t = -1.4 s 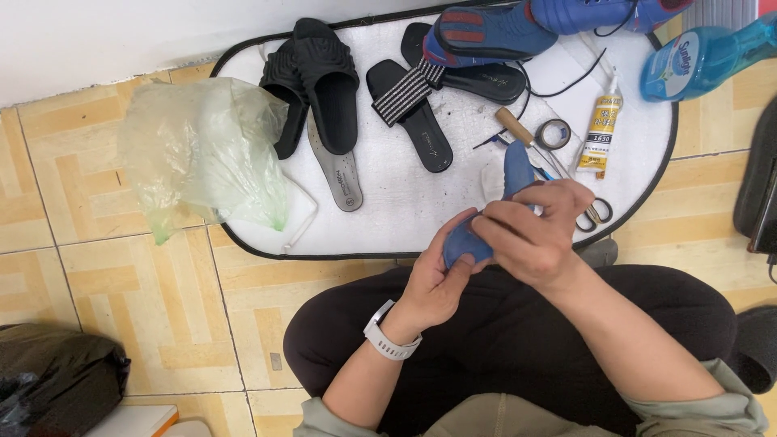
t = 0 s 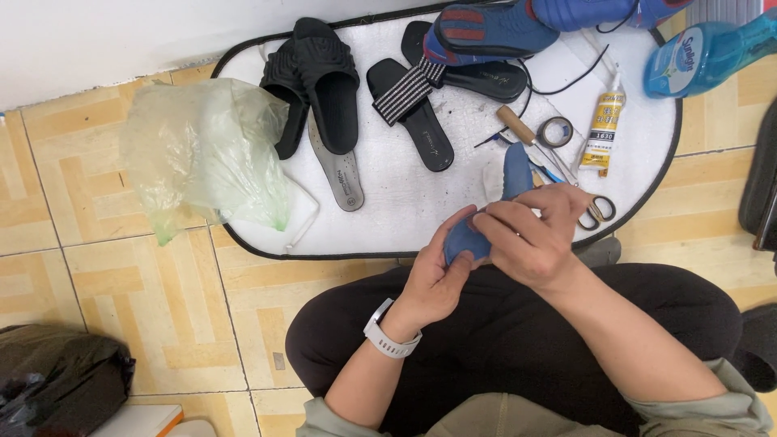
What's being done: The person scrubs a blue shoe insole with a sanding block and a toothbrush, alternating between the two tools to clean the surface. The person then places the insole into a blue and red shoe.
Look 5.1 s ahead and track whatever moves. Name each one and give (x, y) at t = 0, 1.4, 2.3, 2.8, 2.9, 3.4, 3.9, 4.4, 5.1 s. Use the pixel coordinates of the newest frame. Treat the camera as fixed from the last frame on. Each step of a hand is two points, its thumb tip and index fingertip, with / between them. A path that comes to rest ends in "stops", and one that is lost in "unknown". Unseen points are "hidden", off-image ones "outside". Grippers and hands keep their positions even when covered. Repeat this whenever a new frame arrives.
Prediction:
blue shoe insole: (476, 233) (508, 184) (499, 181) (491, 196) (495, 186) (502, 208) (443, 232) (519, 214) (470, 251)
reddish-brown sanding block: hidden hidden hidden (493, 203) (493, 202) (491, 199) (498, 197) (504, 194) (469, 214)
left hand: (470, 257)/(473, 212) (457, 248)/(461, 203) (445, 240)/(450, 200) (435, 237)/(438, 200) (431, 238)/(435, 203) (437, 236)/(444, 202) (436, 243)/(445, 205) (441, 245)/(450, 212) (439, 259)/(447, 221)
right hand: (501, 213)/(476, 225) (461, 228)/(466, 230) (450, 240)/(458, 223) (434, 265)/(434, 248) (442, 247)/(444, 226) (441, 262)/(441, 253) (453, 233)/(456, 226) (437, 253)/(452, 243) (482, 206)/(475, 217)

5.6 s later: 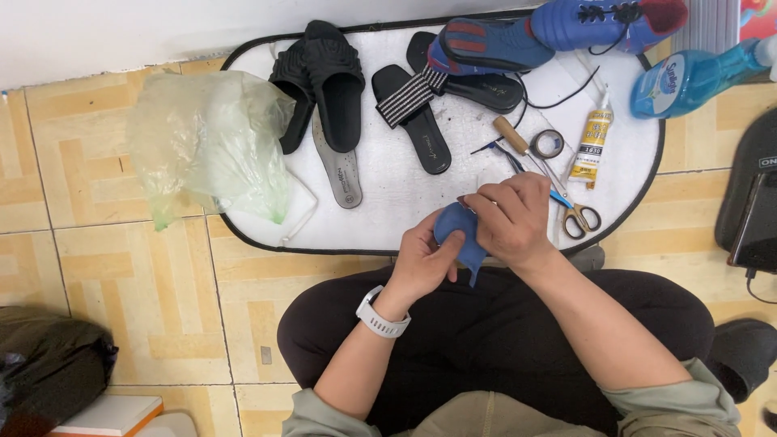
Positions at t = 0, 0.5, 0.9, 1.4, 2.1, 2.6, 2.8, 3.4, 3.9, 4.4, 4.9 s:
blue shoe insole: (464, 238) (456, 240) (453, 247) (452, 245) (459, 253) (451, 248) (444, 245) (443, 235) (445, 248) (463, 252) (455, 254)
reddish-brown sanding block: (464, 200) (465, 215) (498, 200) (501, 199) (506, 198) hidden hidden hidden hidden (519, 190) hidden
left hand: (458, 234)/(465, 215) (474, 261)/(469, 200) (469, 275)/(473, 202) (468, 272)/(478, 201) (467, 274)/(480, 206) (467, 265)/(479, 203) (467, 254)/(473, 199) (467, 254)/(478, 209) (469, 266)/(486, 214) (470, 270)/(483, 205) (474, 269)/(486, 205)
right hand: (477, 190)/(466, 199) (482, 207)/(463, 215) (478, 215)/(467, 225) (457, 263)/(447, 243) (479, 234)/(464, 224) (481, 232)/(451, 224) (471, 230)/(447, 237) (472, 253)/(453, 240) (482, 233)/(460, 228) (486, 229)/(473, 219) (467, 298)/(446, 254)

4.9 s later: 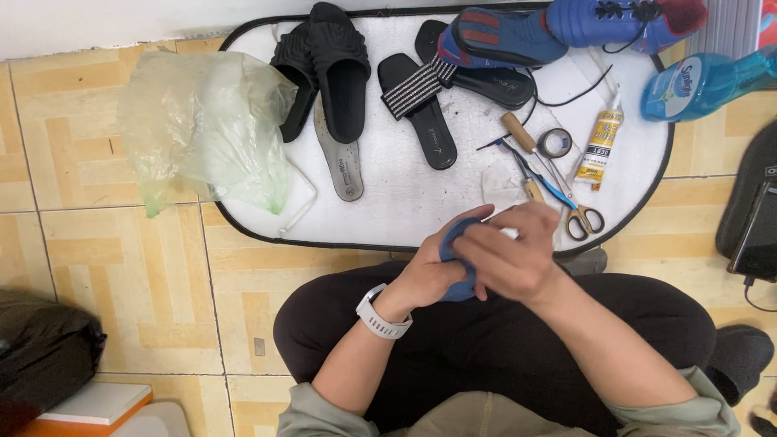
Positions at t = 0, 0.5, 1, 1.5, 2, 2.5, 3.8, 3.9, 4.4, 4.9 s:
blue shoe insole: (455, 252) (450, 242) (457, 252) (458, 250) (446, 250) (482, 266) (474, 235) (476, 234) (477, 227) (477, 228)
reddish-brown sanding block: hidden hidden hidden hidden (484, 284) (529, 295) (508, 221) (512, 222) (489, 248) (516, 221)
left hand: (474, 268)/(489, 204) (465, 273)/(488, 208) (460, 276)/(486, 220) (461, 278)/(489, 242) (429, 212)/(410, 174) (424, 247)/(442, 187) (483, 258)/(470, 220) (487, 252)/(466, 219) (469, 252)/(458, 233) (476, 254)/(466, 218)
right hand: (468, 300)/(447, 253) (457, 288)/(448, 242) (468, 257)/(462, 224) (487, 226)/(471, 211) (479, 291)/(480, 292) (521, 304)/(526, 307) (503, 242)/(487, 246) (504, 251)/(483, 250) (493, 275)/(473, 261) (508, 255)/(489, 241)

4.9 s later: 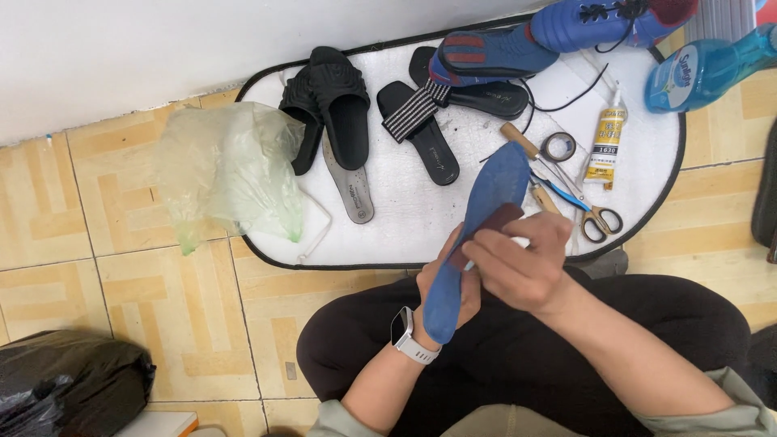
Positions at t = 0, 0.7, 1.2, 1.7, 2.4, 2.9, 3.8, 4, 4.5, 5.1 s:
blue shoe insole: (470, 237) (479, 259) (429, 286) (422, 287) stops
reddish-brown sanding block: (489, 228) (518, 194) (501, 188) (472, 237) (469, 235) (476, 225) (485, 212) (464, 239) (466, 240) (482, 215)
left hand: (471, 263)/(458, 229) (475, 269)/(480, 240) (402, 226)/(459, 229) (419, 228)/(458, 260) (417, 246)/(436, 273) (417, 242)/(440, 275) (421, 241)/(444, 266) (417, 241)/(435, 266) (415, 238)/(436, 273) (419, 240)/(439, 263)
right hand: (483, 262)/(468, 250) (539, 181)/(522, 194) (511, 176)/(509, 185) (476, 215)/(472, 233) (447, 278)/(445, 276) (452, 269)/(454, 264) (451, 258)/(453, 257) (440, 284)/(441, 280) (444, 275)/(446, 274) (451, 252)/(457, 256)

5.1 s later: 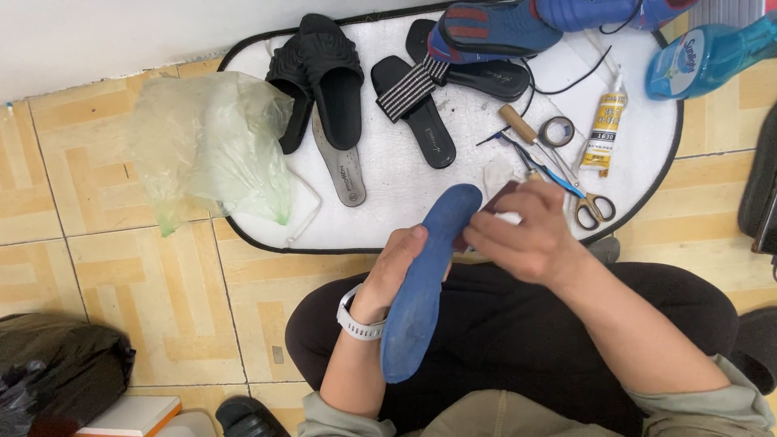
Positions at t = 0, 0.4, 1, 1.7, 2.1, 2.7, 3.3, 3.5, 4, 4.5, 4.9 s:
blue shoe insole: (425, 283) (433, 271) (440, 273) (446, 270) (444, 270) (437, 261) (458, 281) (456, 266) (516, 208) (412, 215) (419, 216)
reddish-brown sanding block: (495, 204) (475, 229) (463, 232) (464, 215) (462, 222) (521, 146) (530, 157) (533, 162) (545, 176) stops
left hand: (424, 229)/(444, 253) (428, 219)/(443, 232) (437, 207)/(471, 209) (451, 199)/(485, 210) (438, 205)/(462, 224) (426, 188)/(467, 248) (472, 224)/(488, 271) (460, 210)/(484, 251) (474, 253)/(475, 243) (357, 203)/(339, 184) (375, 175)/(368, 170)
right hand: (462, 243)/(465, 247) (474, 236)/(480, 231) (441, 268)/(446, 263) (452, 264)/(443, 264) (446, 263)/(443, 262) (531, 139)/(528, 137) (492, 154)/(490, 152) (509, 155)/(494, 144) (581, 105)/(558, 130) (490, 232)/(468, 213) (454, 231)/(452, 253)

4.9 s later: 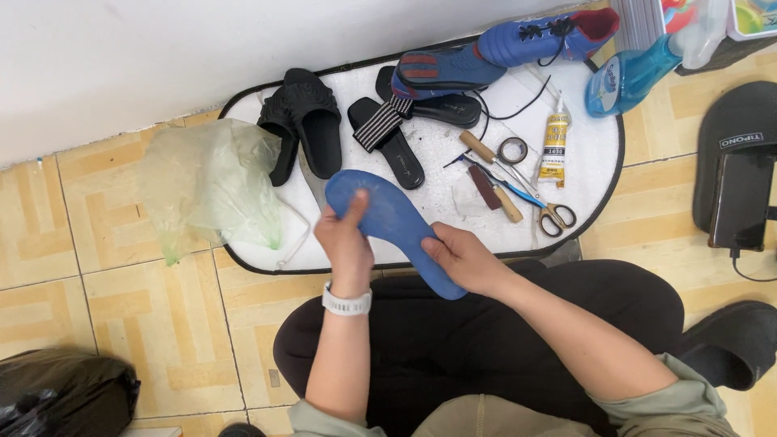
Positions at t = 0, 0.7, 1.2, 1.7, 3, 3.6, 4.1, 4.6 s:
blue shoe insole: (395, 227) (409, 224) (378, 211) (343, 221) (400, 244) (402, 247) (403, 245) (388, 241)
blue and white toothbrush: (512, 188) (512, 188) (512, 188) (512, 188) (453, 207) (451, 204) (458, 190) (441, 252)
left hand: (354, 194)/(348, 191) (384, 206)/(398, 182) (331, 203)/(385, 174) (302, 206)/(324, 178) (372, 192)/(430, 195) (377, 193)/(432, 205) (364, 199)/(429, 206) (348, 194)/(386, 193)
right hand: (425, 238)/(426, 259) (447, 268)/(413, 241) (401, 286)/(388, 234) (436, 274)/(440, 282) (462, 218)/(471, 218) (462, 208)/(467, 206) (462, 207)/(466, 205) (450, 252)/(453, 251)

